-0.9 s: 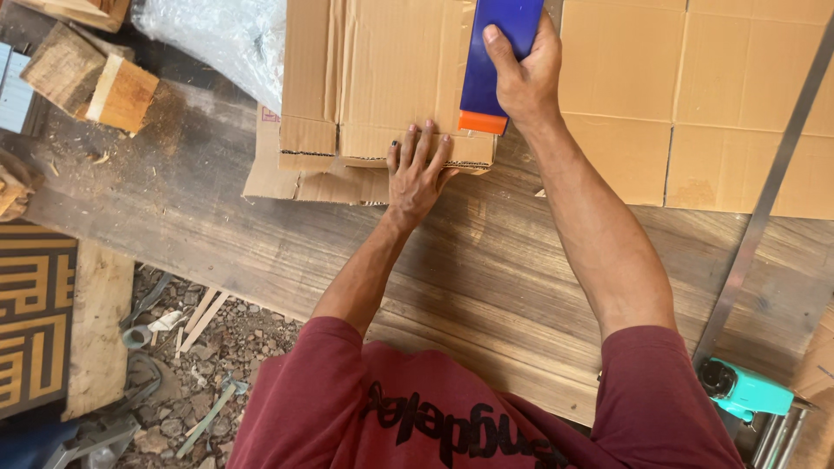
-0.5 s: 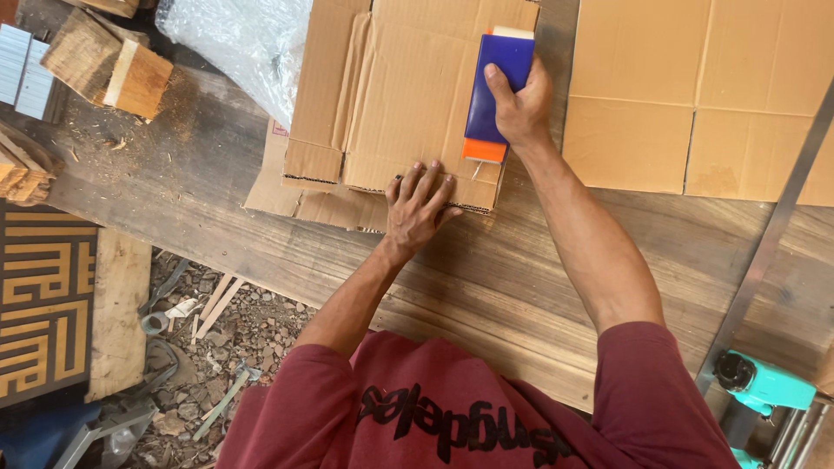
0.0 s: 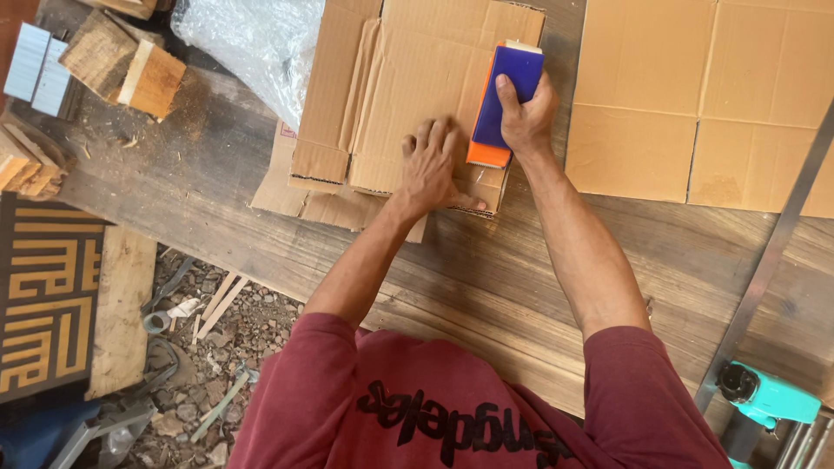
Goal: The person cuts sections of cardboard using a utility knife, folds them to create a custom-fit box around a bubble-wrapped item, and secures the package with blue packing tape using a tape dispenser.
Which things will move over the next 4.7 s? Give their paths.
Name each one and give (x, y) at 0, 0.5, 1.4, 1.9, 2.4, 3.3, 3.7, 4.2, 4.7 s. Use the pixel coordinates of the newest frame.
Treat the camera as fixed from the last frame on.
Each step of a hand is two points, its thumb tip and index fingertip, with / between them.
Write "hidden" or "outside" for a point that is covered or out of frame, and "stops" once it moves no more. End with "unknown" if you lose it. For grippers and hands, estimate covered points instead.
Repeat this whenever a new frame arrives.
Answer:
blue and orange tape dispenser: (506, 102) (519, 70) (507, 66) (494, 134) (507, 107) (545, 1) (534, 60) (537, 85) (532, 53)
folded cardboard box: (414, 94) (413, 91) (411, 93) (396, 144) (388, 138) (397, 140) (390, 157) (383, 172) (381, 166)
left hand: (486, 210)/(451, 140) (485, 212)/(465, 117) (490, 170)/(469, 71) (472, 222)/(462, 129) (476, 219)/(464, 125) (494, 142)/(474, 67) (498, 156)/(476, 110) (497, 170)/(472, 138) (497, 160)/(472, 136)
right hand: (501, 76)/(511, 70) (515, 38)/(523, 44) (501, 46)/(514, 42) (489, 117)/(502, 123) (510, 84)/(518, 88) outside (535, 32)/(542, 38) (552, 50)/(552, 64) (487, 74)/(526, 62)

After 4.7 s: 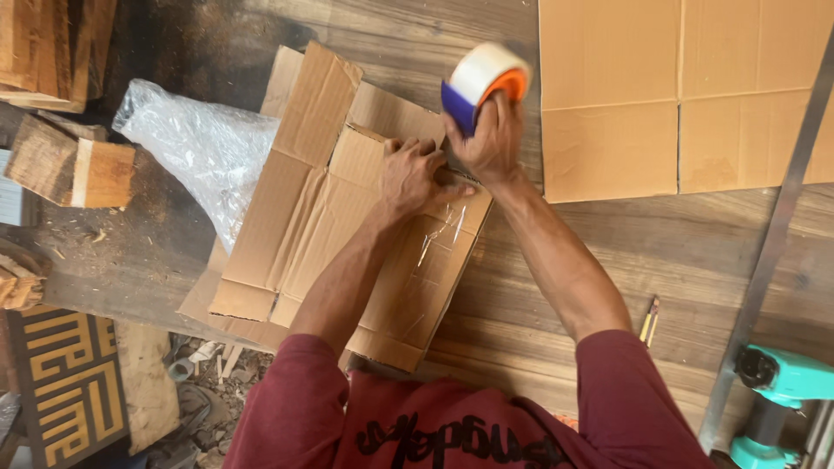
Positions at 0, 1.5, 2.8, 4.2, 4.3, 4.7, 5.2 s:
blue and orange tape dispenser: (483, 89) (542, 194) stops
folded cardboard box: (352, 221) (347, 233) (355, 149) (352, 131) (353, 128) (357, 135) (358, 136)
left hand: (470, 193)/(440, 171) (385, 248)/(349, 212) (310, 246)/(322, 212) (321, 228)/(312, 186) (326, 230)/(317, 187) (346, 225)/(344, 191) (376, 232)/(377, 197)
right hand: (442, 112)/(482, 90) (452, 224)/(481, 190) (386, 280)/(377, 226) (367, 226)/(374, 211) (368, 225)/(380, 207) (389, 224)/(393, 209) (397, 233)/(399, 214)

